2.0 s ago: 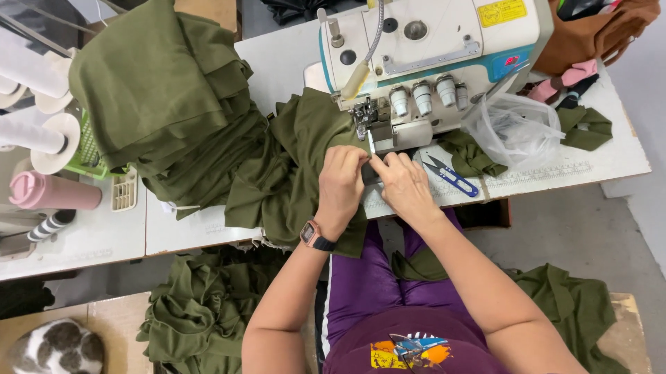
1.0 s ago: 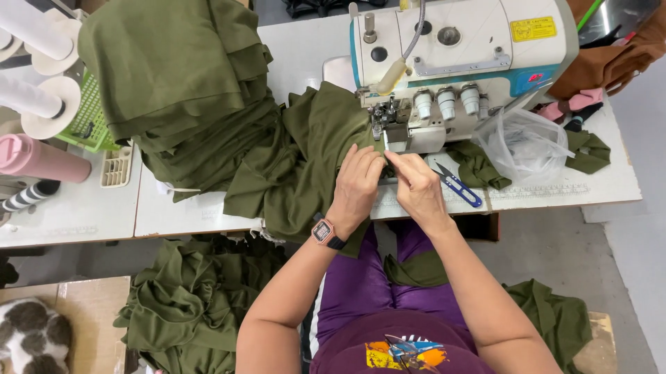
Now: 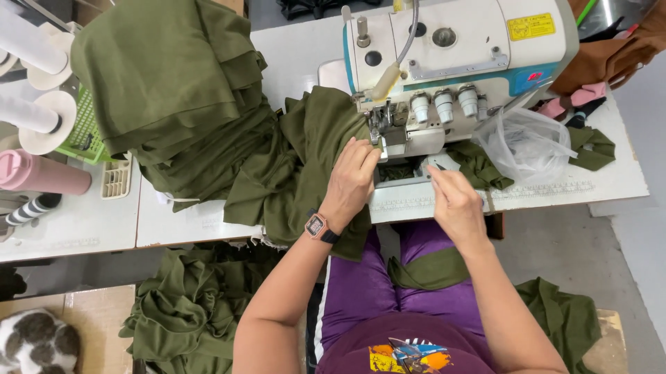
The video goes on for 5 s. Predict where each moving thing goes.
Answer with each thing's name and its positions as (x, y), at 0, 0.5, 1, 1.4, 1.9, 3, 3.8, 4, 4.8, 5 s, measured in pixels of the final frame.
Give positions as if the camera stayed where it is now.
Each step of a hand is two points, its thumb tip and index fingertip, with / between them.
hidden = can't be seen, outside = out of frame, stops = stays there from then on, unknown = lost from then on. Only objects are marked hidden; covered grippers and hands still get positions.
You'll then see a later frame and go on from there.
olive green garment: (307, 171) (306, 173) (299, 183) (287, 190) (325, 206) (365, 258) (371, 272) (370, 268) (379, 280) (385, 280)
blue thread snips: (437, 168) (450, 177) (405, 167) (365, 141) (459, 185) (453, 183) stops
left hand: (373, 157)/(380, 152) (367, 139)/(369, 135) (345, 135)/(346, 137) (317, 145)/(323, 144) (316, 167)/(310, 150) (348, 208)/(337, 181) (383, 217)/(378, 203) (393, 209)/(384, 193) (402, 209)/(413, 212) (411, 226)/(412, 220)
right hand: (436, 181)/(428, 168) (454, 188)/(457, 184) (404, 178)/(412, 158) (373, 152)/(374, 139) (412, 190)/(423, 171) (400, 213)/(396, 206) (400, 224)/(398, 227) (408, 226)/(407, 235) (400, 233)/(406, 236) (413, 213)/(416, 215)

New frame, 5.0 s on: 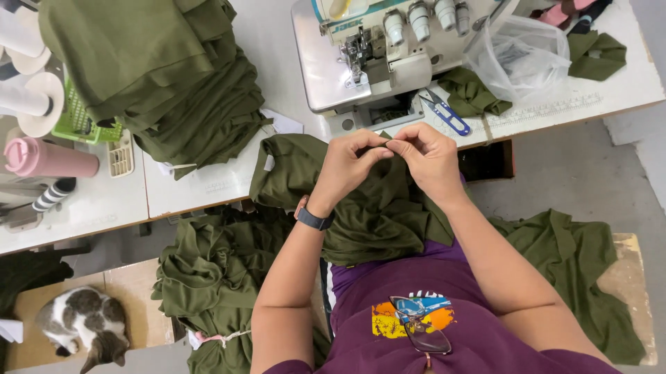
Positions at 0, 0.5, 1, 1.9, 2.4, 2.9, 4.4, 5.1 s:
olive green garment: (369, 208) (358, 206) (351, 205) (339, 184) (350, 184) (352, 182) (348, 173) (332, 184)
left hand: (390, 151)/(390, 145) (350, 133)/(348, 126) (332, 124)/(330, 126) (332, 69)/(325, 71) (342, 84)/(337, 77) (351, 83)/(346, 77) (337, 76)/(338, 59) (327, 60)/(334, 55)
right hand: (392, 138)/(395, 140) (377, 167)/(382, 166) (385, 169)/(387, 171) (361, 136)/(358, 131) (371, 139)/(368, 137) (377, 140)/(373, 136) (368, 131)/(367, 119) (312, 112)/(313, 75)

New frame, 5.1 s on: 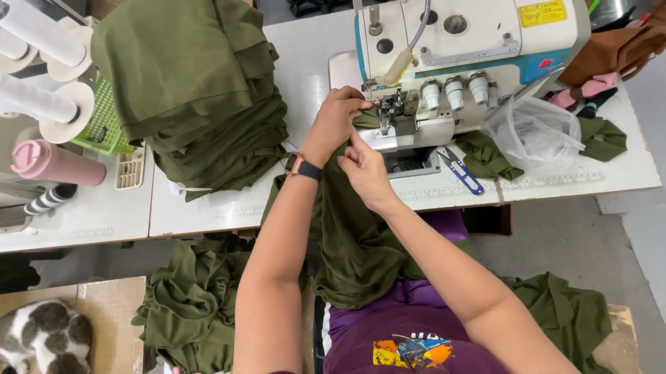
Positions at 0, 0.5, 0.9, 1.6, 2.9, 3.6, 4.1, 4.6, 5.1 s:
olive green garment: (352, 229) (349, 228) (344, 226) (356, 225) (354, 227) (350, 230) (359, 223) (339, 199) (339, 199)
small black label: hidden hidden hidden hidden hidden (533, 126) (536, 127) (534, 132) (443, 182)
left hand: (361, 111)/(369, 108) (339, 118)/(346, 106) (347, 132)/(337, 115) (358, 125)/(355, 115) (355, 125)/(359, 115) (354, 126)/(355, 113) (372, 138)/(375, 122) (416, 164)/(428, 155) (437, 177)/(439, 178)
right hand: (342, 157)/(348, 124) (353, 173)/(352, 143) (459, 179)/(464, 170) (472, 158)/(472, 155) (522, 131)/(522, 137) (535, 130)/(540, 124) (541, 133)/(539, 124) (542, 136)/(538, 131) (455, 183)/(448, 178)

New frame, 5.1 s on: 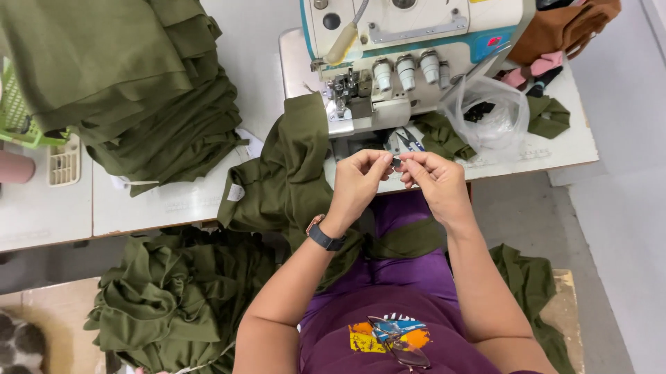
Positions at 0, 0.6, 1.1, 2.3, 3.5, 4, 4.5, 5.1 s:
olive green garment: (291, 182) (291, 182) (306, 211) (309, 209) (310, 197) (310, 195) (313, 197) (328, 224)
small black label: (396, 161) (372, 163) (360, 157) (329, 144) hidden hidden hidden (376, 175)
left hand: (390, 156)/(393, 157) (361, 162)/(361, 157) (311, 105)/(296, 90) (326, 144)/(329, 142) (344, 140)/(344, 124) (376, 147)/(368, 129) (366, 145)/(367, 138) (345, 150)/(350, 145)
right hand: (409, 162)/(402, 156) (382, 161)/(378, 162) (362, 154)/(359, 154) (335, 141)/(333, 138) (382, 140)/(380, 141) (404, 129)/(403, 132) (410, 152)/(409, 152) (377, 173)/(378, 174)

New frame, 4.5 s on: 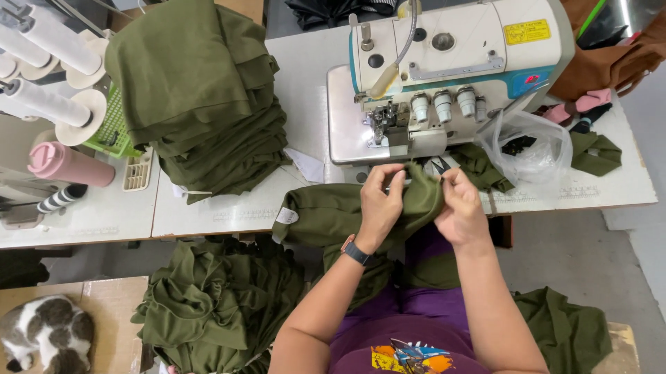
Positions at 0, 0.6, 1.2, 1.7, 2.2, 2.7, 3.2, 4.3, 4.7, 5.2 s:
olive green garment: (349, 218) (361, 243) (360, 235) (417, 298) (391, 292) (393, 297) (395, 286) (385, 279) stops
small black label: hidden (410, 202) (385, 182) (390, 219) (394, 255) (395, 262) (405, 248) (394, 228) (390, 227) (385, 227)
left hand: (402, 173)/(404, 167) (382, 177)/(386, 172) (356, 156)/(361, 156) (365, 288)/(401, 307) (386, 255)/(387, 249) (392, 264)/(390, 261) (405, 251)/(405, 249) (381, 234)/(380, 218) (379, 229)/(374, 216) (382, 228)/(384, 223)
right hand: (444, 182)/(444, 182) (411, 199)/(412, 201) (394, 179)/(391, 178) (458, 267)/(457, 288) (402, 257)/(398, 259) (400, 261)/(396, 265) (411, 249)/(410, 249) (398, 237)/(401, 242) (401, 229)/(400, 235) (395, 230)/(394, 235)

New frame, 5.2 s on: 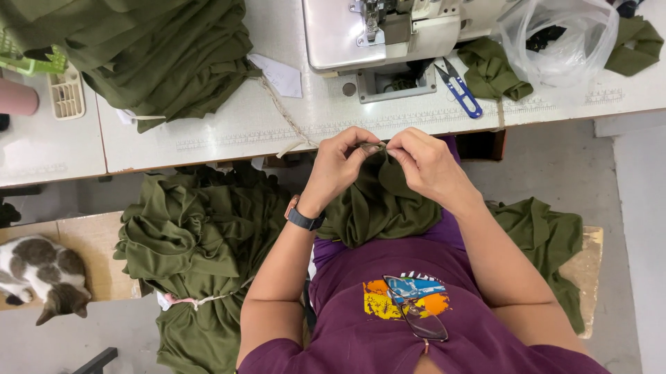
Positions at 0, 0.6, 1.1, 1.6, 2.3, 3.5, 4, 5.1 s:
left hand: (376, 147)/(379, 141) (372, 148)/(368, 134) (371, 147)/(367, 137) (366, 142)/(364, 133) (398, 158)/(400, 143) (393, 162)/(390, 150) (380, 152)/(374, 138) (371, 151)/(363, 141)
right hand: (392, 149)/(391, 155) (384, 146)/(382, 147) (381, 148)/(380, 151) (378, 146)/(376, 148) (415, 159)/(411, 160) (402, 163)/(401, 165) (389, 163)/(392, 160) (383, 156)/(380, 156)

